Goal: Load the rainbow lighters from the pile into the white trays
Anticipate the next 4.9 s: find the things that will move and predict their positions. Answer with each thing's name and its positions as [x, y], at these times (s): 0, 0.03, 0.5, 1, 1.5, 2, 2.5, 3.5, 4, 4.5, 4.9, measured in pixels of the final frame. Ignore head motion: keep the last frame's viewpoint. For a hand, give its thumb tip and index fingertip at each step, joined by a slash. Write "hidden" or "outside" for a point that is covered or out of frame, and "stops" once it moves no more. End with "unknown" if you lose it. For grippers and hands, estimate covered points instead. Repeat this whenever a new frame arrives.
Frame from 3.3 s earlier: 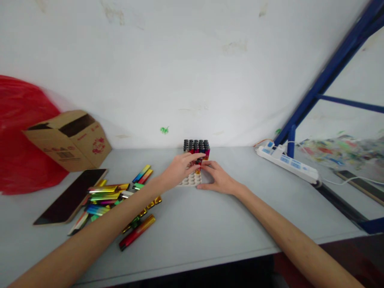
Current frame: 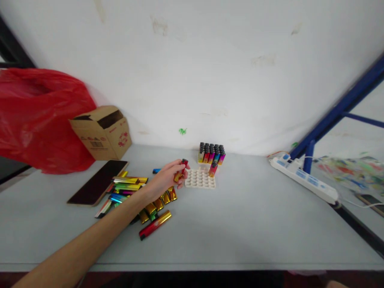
red and gold lighter: [181, 170] [181, 170] [181, 170] [178, 166] [177, 166] [178, 167] [180, 168] [177, 168] [200, 173] [211, 170] [212, 171]
left hand: [188, 166]/[188, 168] [188, 165]/[188, 168] [187, 163]/[187, 169] [185, 161]/[185, 165] [184, 161]/[185, 164] [186, 163]/[187, 164] [188, 165]/[189, 166] [180, 158]/[181, 170] [205, 170]/[205, 172] [215, 173]/[216, 169] [216, 176]/[217, 168]

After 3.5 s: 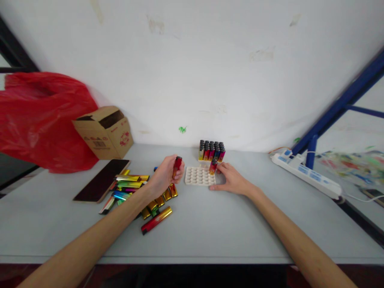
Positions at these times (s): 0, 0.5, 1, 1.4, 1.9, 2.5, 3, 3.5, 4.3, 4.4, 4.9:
red and gold lighter: [177, 166] [199, 171] [211, 168] stops
blue and gold lighter: [160, 168] [160, 168] [160, 168] [160, 168] [160, 168] [168, 151] [183, 170] [179, 168] [179, 171] [178, 171] [182, 170]
left hand: [179, 157]/[181, 169] [205, 168]/[204, 169] [215, 171]/[216, 167] [216, 174]/[217, 166] [170, 165]/[167, 162] [172, 157]/[170, 153] [189, 163]/[188, 172] [184, 157]/[185, 171] [184, 161]/[185, 171] [184, 163]/[183, 173] [188, 163]/[192, 171]

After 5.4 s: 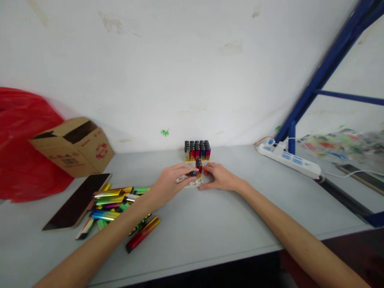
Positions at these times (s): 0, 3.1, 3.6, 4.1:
blue and gold lighter: [190, 175] [202, 172] stops

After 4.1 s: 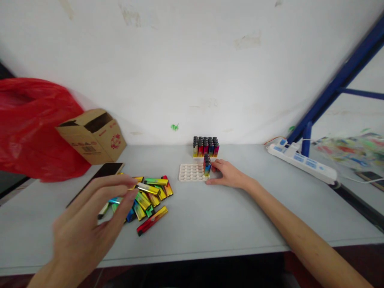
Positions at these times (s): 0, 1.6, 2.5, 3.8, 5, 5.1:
red and gold lighter: [152, 220] hidden [176, 171] [206, 167] [212, 171] [211, 171]

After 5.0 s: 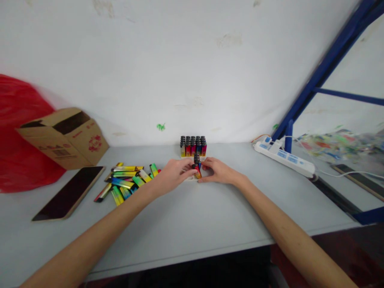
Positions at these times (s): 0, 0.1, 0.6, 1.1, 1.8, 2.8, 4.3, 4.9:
green and gold lighter: [154, 170] [154, 170] [154, 170] [154, 170] [152, 172] [155, 169] [179, 157] [192, 158]
left hand: [197, 171]/[198, 171] [197, 172]/[200, 171] [196, 175]/[193, 177] [162, 165]/[161, 162] [161, 170]/[155, 169] [165, 157]/[168, 170] [182, 154]/[182, 155] [193, 157]/[193, 154]

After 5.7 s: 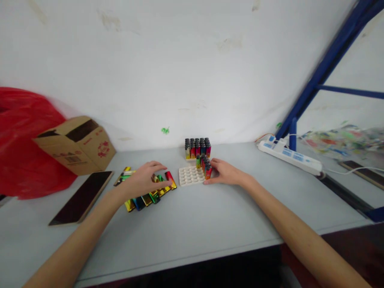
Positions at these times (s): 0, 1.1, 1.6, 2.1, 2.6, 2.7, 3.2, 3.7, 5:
red and gold lighter: [170, 180] [169, 170] [167, 173] [166, 175] [187, 165] [194, 165] [202, 164] stops
left hand: [173, 183]/[169, 172] [176, 167]/[178, 164] [169, 163]/[173, 177] [168, 165]/[172, 177] [192, 166]/[193, 165] [198, 165]/[199, 163] [202, 164]/[205, 158] [202, 166]/[204, 155] [156, 178]/[159, 172]
right hand: [204, 185]/[205, 171] [204, 184]/[204, 171] [205, 184]/[204, 172] [205, 185]/[205, 172] [204, 184]/[204, 171] [204, 184]/[203, 170] [204, 184]/[204, 170] [204, 184]/[202, 169] [215, 158]/[211, 160]

